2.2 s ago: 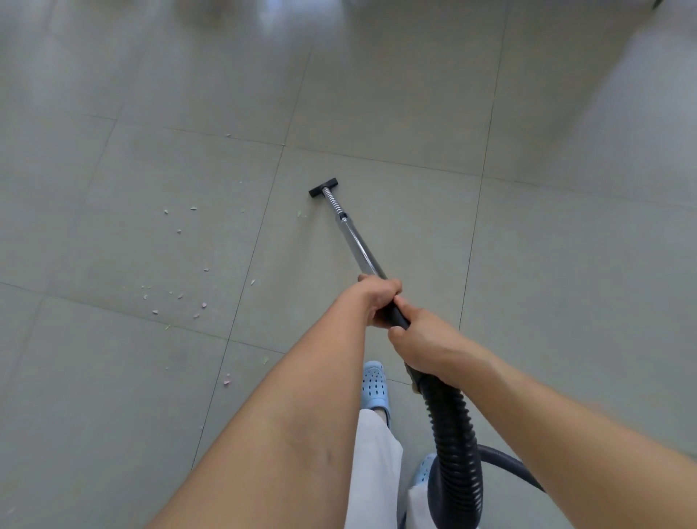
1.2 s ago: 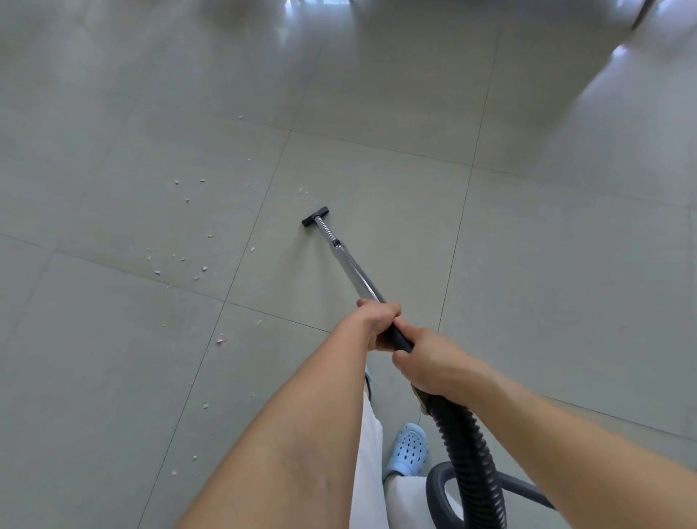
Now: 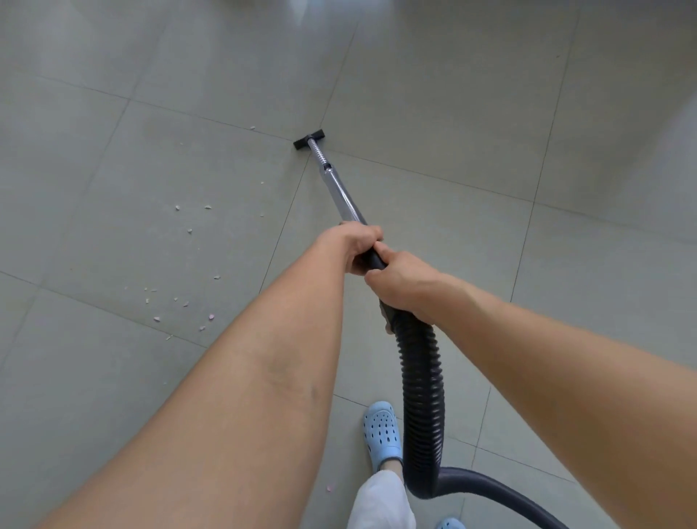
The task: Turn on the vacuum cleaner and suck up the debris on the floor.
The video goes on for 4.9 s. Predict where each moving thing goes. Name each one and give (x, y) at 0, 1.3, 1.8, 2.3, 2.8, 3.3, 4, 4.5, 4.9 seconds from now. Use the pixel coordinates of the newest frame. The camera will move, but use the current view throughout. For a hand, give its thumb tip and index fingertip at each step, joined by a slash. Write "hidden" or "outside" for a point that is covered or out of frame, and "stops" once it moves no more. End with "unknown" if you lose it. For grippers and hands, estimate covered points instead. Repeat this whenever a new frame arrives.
vacuum cleaner wand with black hose: (352, 216) (456, 482) (356, 357) (292, 221) (261, 150) (263, 221) (265, 336) (175, 233) (145, 188)
left hand: (377, 239)/(376, 243) (489, 485)/(505, 507) (392, 366)/(374, 362) (321, 239)/(309, 241) (290, 170)/(287, 176) (292, 241)/(286, 243) (308, 346)/(296, 343) (213, 248)/(208, 250) (184, 203)/(170, 205)
right hand: (374, 278)/(368, 243) outside (418, 456)/(381, 389) (315, 275)/(305, 236) (276, 191)/(272, 171) (275, 276)/(274, 244) (291, 423)/(279, 380) (176, 286)/(177, 251) (141, 230)/(146, 204)

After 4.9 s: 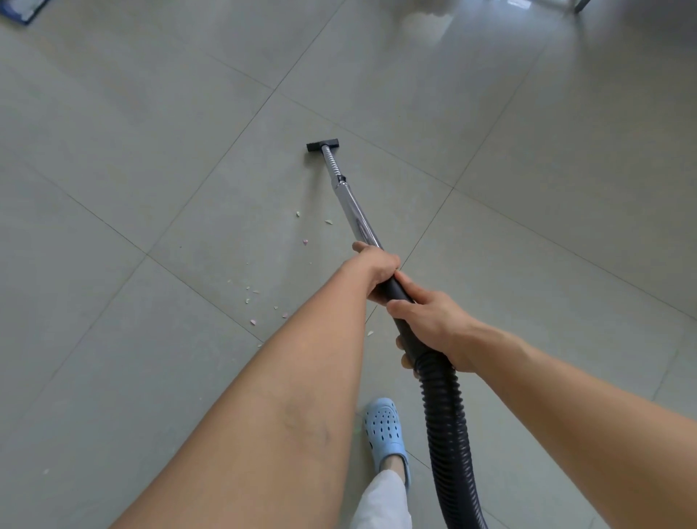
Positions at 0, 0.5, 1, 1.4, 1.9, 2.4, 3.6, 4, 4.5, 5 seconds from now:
vacuum cleaner wand with black hose: (369, 241) (342, 263) (371, 363) (422, 435) (418, 482) outside outside outside outside outside
left hand: (395, 261)/(362, 249) (368, 285)/(353, 282) (406, 380)/(394, 367) (461, 439)/(449, 430) (449, 479)/(455, 497) outside outside outside outside outside
right hand: (390, 309)/(384, 270) (362, 335)/(353, 293) (427, 484)/(402, 424) outside/(456, 483) outside outside outside outside outside outside

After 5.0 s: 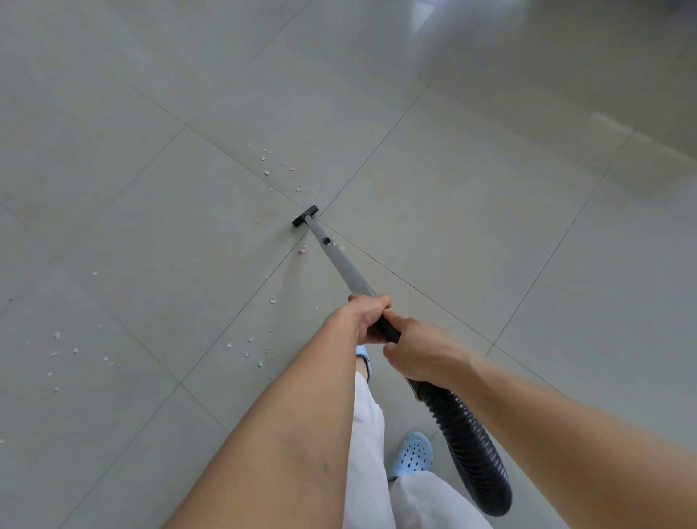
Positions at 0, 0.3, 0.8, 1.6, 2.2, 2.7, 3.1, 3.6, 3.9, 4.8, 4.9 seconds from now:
vacuum cleaner wand with black hose: (360, 287) (337, 245) (307, 175) (275, 126) (299, 194) (336, 295) (326, 329) (276, 267) (262, 242) (373, 391) (391, 406)
left hand: (390, 308)/(377, 307) (363, 265)/(352, 266) (330, 194)/(321, 198) (297, 145)/(290, 151) (322, 213)/(312, 216) (365, 314)/(366, 317) (362, 343)/(356, 340) (303, 280)/(299, 282) (290, 245)/(287, 257) (399, 397)/(392, 395) (415, 408)/(410, 410)
right hand: (390, 348)/(379, 307) (362, 288)/(351, 257) (325, 199)/(318, 179) (293, 146)/(285, 140) (316, 222)/(309, 201) (374, 349)/(358, 325) (368, 383)/(349, 349) (294, 308)/(286, 280) (279, 277)/(271, 256) (414, 480)/(390, 415) (435, 497)/(411, 432)

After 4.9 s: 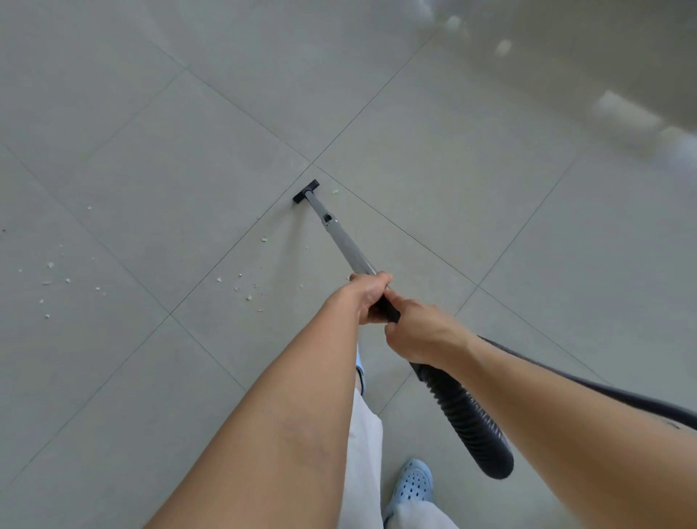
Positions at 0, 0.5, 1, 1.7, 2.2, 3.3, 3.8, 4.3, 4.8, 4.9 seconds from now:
vacuum cleaner wand with black hose: (364, 268) (397, 315) (387, 384) (319, 333) (254, 264) (287, 396) (361, 418) (458, 476) outside outside
left hand: (388, 283)/(384, 287) (421, 325)/(420, 337) (424, 403)/(418, 397) (348, 345)/(329, 339) (286, 278)/(285, 282) (325, 389)/(323, 400) (396, 415)/(396, 416) (485, 478)/(487, 485) outside outside
right hand: (397, 325)/(380, 282) (431, 389)/(415, 354) (438, 483)/(427, 451) (354, 403)/(340, 364) (274, 311)/(268, 294) (340, 456)/(313, 410) (423, 504)/(391, 452) outside/(493, 519) outside outside

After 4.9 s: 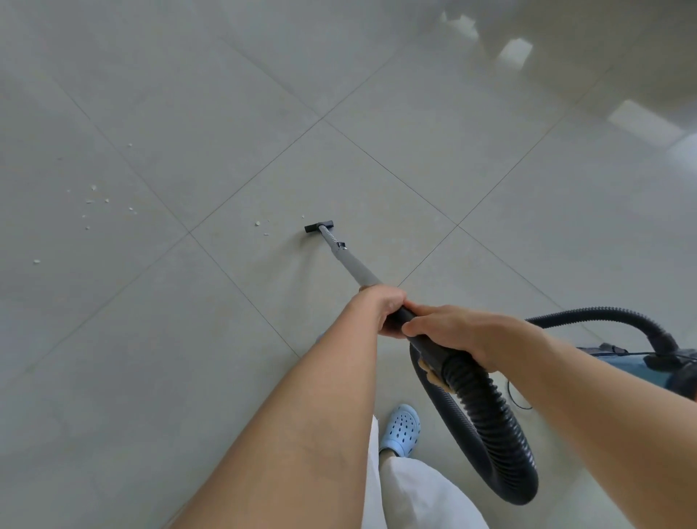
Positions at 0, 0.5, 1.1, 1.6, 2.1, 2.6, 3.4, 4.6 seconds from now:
vacuum cleaner wand with black hose: (369, 281) (312, 255) (290, 256) (294, 274) (240, 195) (208, 129) (200, 97) (123, 118)
left hand: (400, 310)/(401, 313) (341, 274)/(332, 274) (326, 275)/(324, 278) (330, 291)/(332, 291) (267, 210)/(265, 217) (232, 144)/(228, 153) (225, 117)/(226, 123) (150, 123)/(147, 144)
right hand: (404, 333)/(397, 319) (337, 293)/(331, 278) (315, 288)/(312, 278) (324, 309)/(318, 298) (257, 215)/(251, 205) (215, 142)/(212, 128) (198, 108)/(202, 109) (126, 118)/(114, 109)

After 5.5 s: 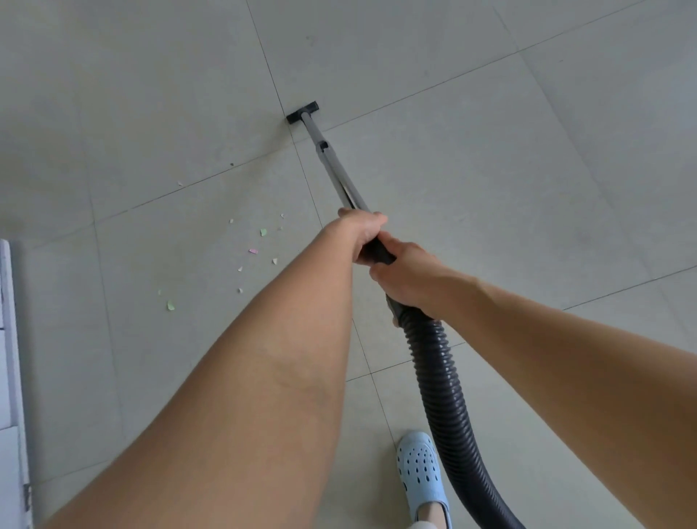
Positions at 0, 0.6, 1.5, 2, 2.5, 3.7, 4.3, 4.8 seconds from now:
vacuum cleaner wand with black hose: (356, 206) (310, 334) outside outside (232, 453) (126, 290) (194, 508) outside
left hand: (382, 220)/(359, 222) (340, 345)/(302, 325) outside outside (290, 457)/(241, 415) (172, 302)/(168, 299) (249, 503)/(229, 469) outside
right hand: (383, 270)/(372, 230) (332, 449)/(314, 375) outside outside outside (128, 362)/(137, 321) outside outside

